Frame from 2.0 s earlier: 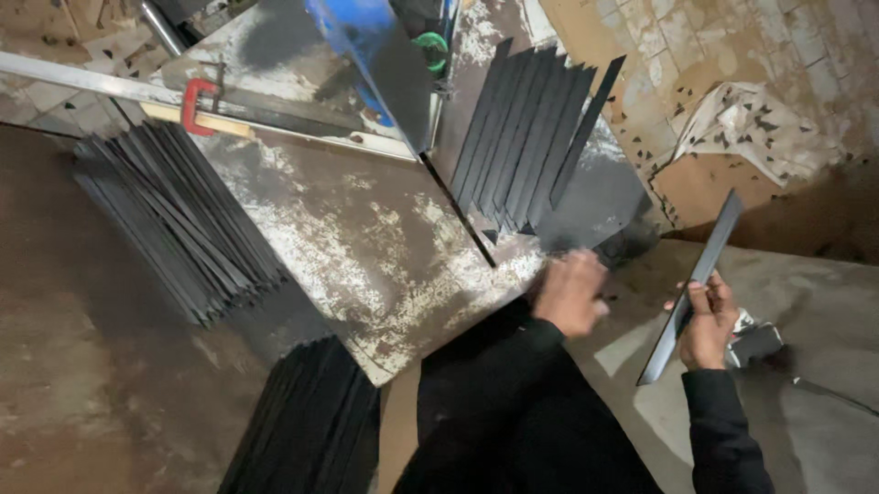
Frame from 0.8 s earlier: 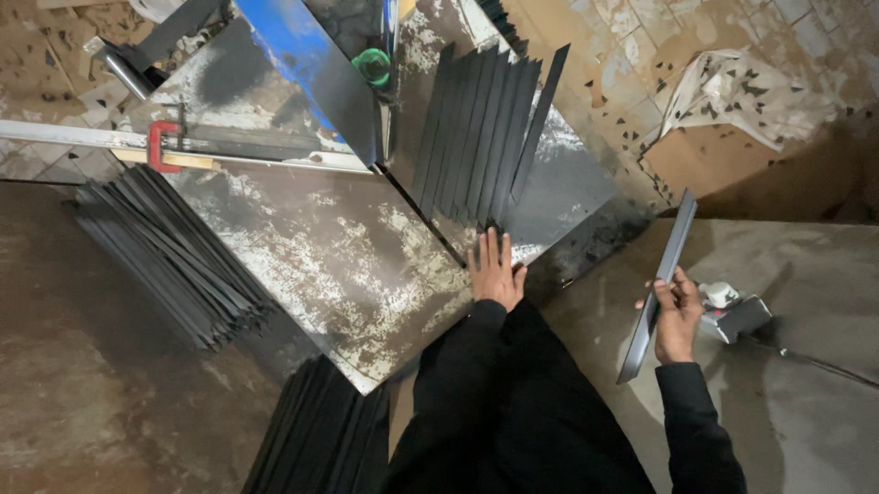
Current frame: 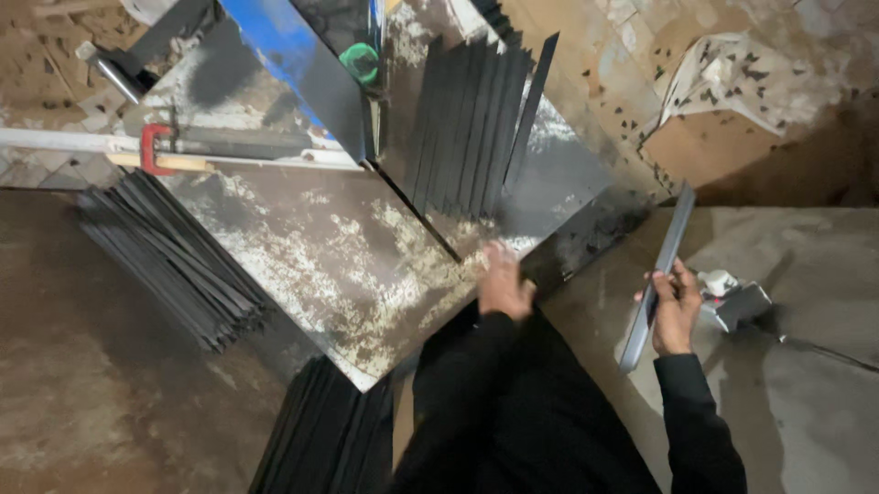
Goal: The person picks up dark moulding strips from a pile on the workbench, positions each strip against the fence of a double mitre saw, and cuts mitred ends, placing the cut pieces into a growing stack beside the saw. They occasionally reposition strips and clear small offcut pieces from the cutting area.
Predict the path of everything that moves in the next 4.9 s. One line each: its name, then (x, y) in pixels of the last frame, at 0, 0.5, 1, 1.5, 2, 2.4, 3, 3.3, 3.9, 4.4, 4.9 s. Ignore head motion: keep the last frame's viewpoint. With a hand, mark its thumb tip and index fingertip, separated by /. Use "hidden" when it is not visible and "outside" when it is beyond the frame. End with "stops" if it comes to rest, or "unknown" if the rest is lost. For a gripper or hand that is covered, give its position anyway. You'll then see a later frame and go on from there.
short dark mitred strip: (659, 277) (593, 209) (516, 131) hidden hidden hidden hidden hidden hidden hidden hidden
bundle of short dark mitred strips: (472, 126) (472, 126) (461, 127) (468, 138) (475, 129) (476, 138) (542, 124) (628, 64) (513, 8) (472, 91) (483, 61)
left hand: (537, 288)/(521, 250) (571, 289)/(565, 237) (468, 192)/(446, 151) (457, 168)/(404, 157) (488, 171)/(436, 158) (491, 182)/(444, 162) (539, 197)/(496, 158) (606, 150)/(577, 106) (506, 78)/(496, 39) unknown
right hand: (657, 274)/(665, 258) (574, 225)/(598, 207) (495, 129)/(518, 105) (476, 184)/(495, 162) (459, 144)/(459, 159) (452, 151)/(460, 164) (529, 153)/(525, 151) (606, 101)/(590, 106) (499, 13)/(495, 11) (455, 76)/(446, 89) (520, 76)/(514, 95)

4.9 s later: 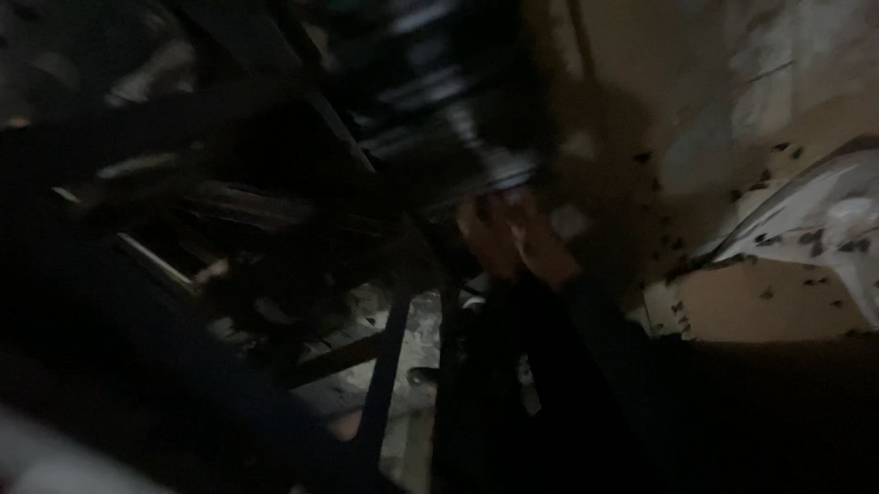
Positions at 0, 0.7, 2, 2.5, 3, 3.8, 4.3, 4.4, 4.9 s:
left hand: (506, 188)/(489, 175) outside outside outside outside outside outside outside (98, 435)/(7, 429)
right hand: (517, 190)/(509, 185) outside outside outside outside outside outside outside/(348, 492) (368, 480)/(355, 469)

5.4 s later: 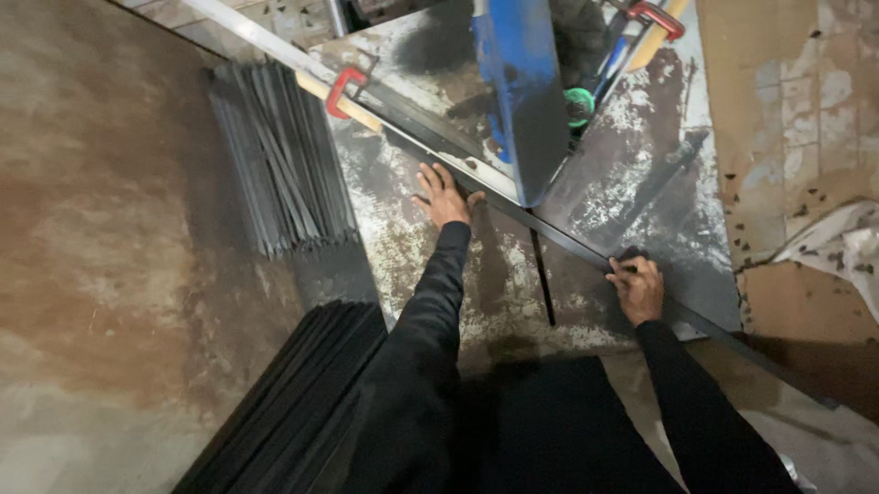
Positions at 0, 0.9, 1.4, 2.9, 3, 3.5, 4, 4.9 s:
long dark moulding strip: (604, 262) (683, 310) (666, 363) (549, 253) (546, 241) (551, 254) (552, 269) (547, 264)
short dark mitred strip: hidden (461, 180) (469, 327) (461, 303) stops
left hand: (487, 194)/(433, 157) (482, 199)/(434, 157) (485, 314)/(451, 284) (480, 202)/(434, 176) (477, 192)/(431, 164) (479, 209)/(437, 177) (490, 221)/(444, 196) (511, 240)/(454, 207)
right hand: (610, 276)/(611, 262) (676, 309)/(681, 296) (638, 351)/(641, 335) (657, 322)/(668, 311) (655, 312)/(666, 300) (660, 328)/(668, 314) (636, 327)/(640, 314) (630, 320)/(634, 310)

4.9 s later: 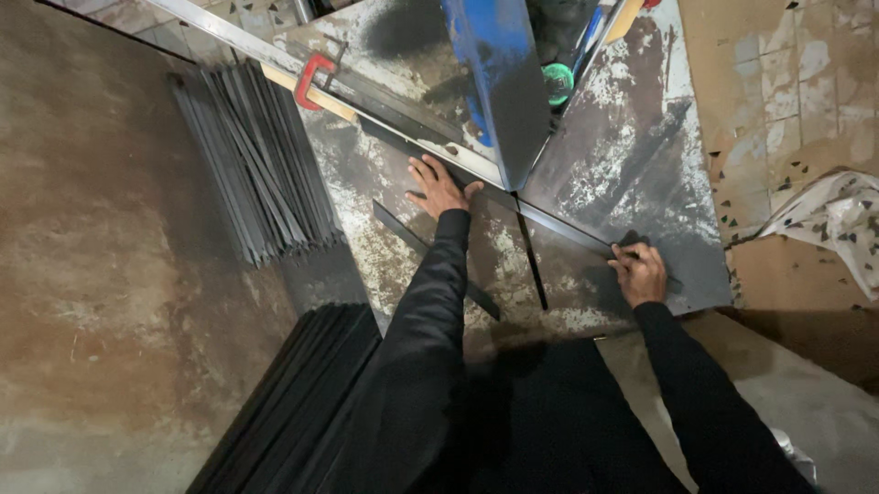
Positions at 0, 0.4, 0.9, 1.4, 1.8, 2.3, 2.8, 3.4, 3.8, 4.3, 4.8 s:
long dark moulding strip: (522, 207) (515, 183) (514, 183) (518, 194) (519, 195) (517, 194) (513, 187) stops
left hand: (484, 185)/(422, 154) (478, 161)/(415, 129) (478, 162)/(415, 130) (482, 174)/(421, 142) (481, 174)/(420, 143) (479, 174)/(417, 143) (477, 166)/(415, 134) stops
right hand: (610, 259)/(614, 248) (607, 237)/(610, 225) (606, 239)/(610, 224) (610, 250)/(614, 234) (611, 250)/(613, 235) (608, 248)/(612, 235) (606, 238)/(610, 228) stops

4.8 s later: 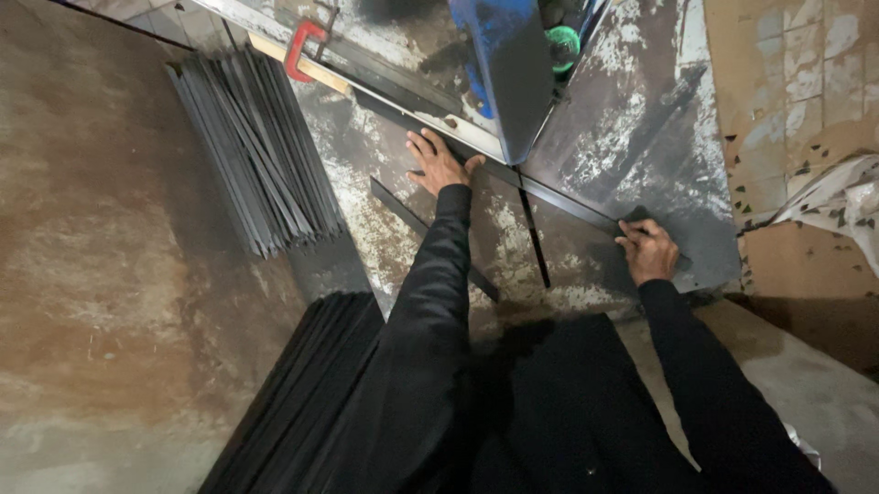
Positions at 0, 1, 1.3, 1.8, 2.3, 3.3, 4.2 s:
long dark moulding strip: (521, 181) (611, 220) (631, 255) (558, 237) (480, 183) (448, 153) (439, 219)
short dark mitred strip: hidden (434, 128) (450, 177) (456, 262) stops
left hand: (485, 162)/(421, 129) (472, 150)/(420, 113) (461, 182)/(447, 147) (481, 269)/(459, 237) (492, 184)/(452, 156) (489, 171)/(433, 137) (478, 223)/(446, 191)
right hand: (617, 240)/(622, 224) (637, 239)/(645, 223) (677, 276)/(690, 267) (608, 266)/(613, 250) (559, 223)/(562, 223) (656, 241)/(659, 257) (612, 279)/(629, 261)

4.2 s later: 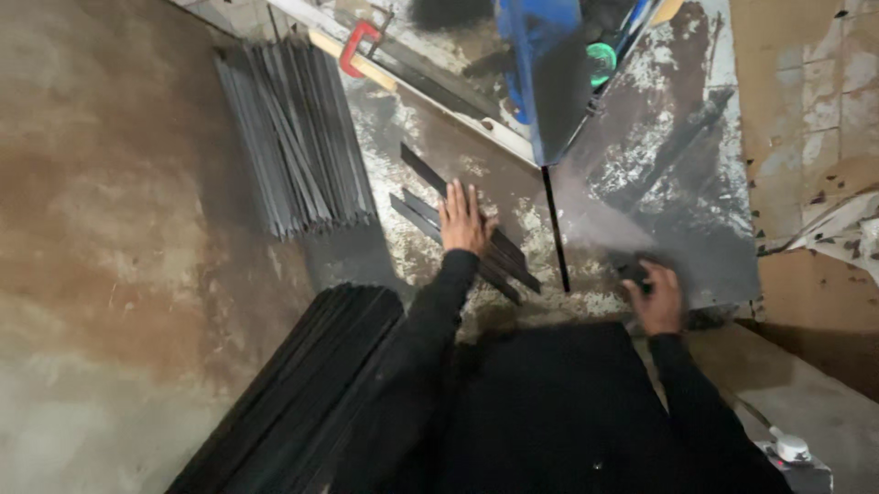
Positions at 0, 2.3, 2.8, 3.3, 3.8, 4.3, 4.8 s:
long dark moulding strip: (463, 203) (468, 236) stops
long dark moulding strip: hidden (192, 453) (400, 224) (648, 243) (623, 230) (615, 224) (618, 233)
left hand: (499, 215)/(470, 181) outside (231, 385)/(238, 368) (379, 142)/(381, 141) (500, 147)/(467, 117) (494, 143)/(453, 117) (508, 160)/(457, 125)
right hand: (627, 280)/(645, 263) (713, 272)/(766, 250) (645, 261)/(709, 288) (674, 272)/(678, 245) (651, 256)/(656, 236) (651, 256)/(653, 237) (655, 255)/(660, 252)

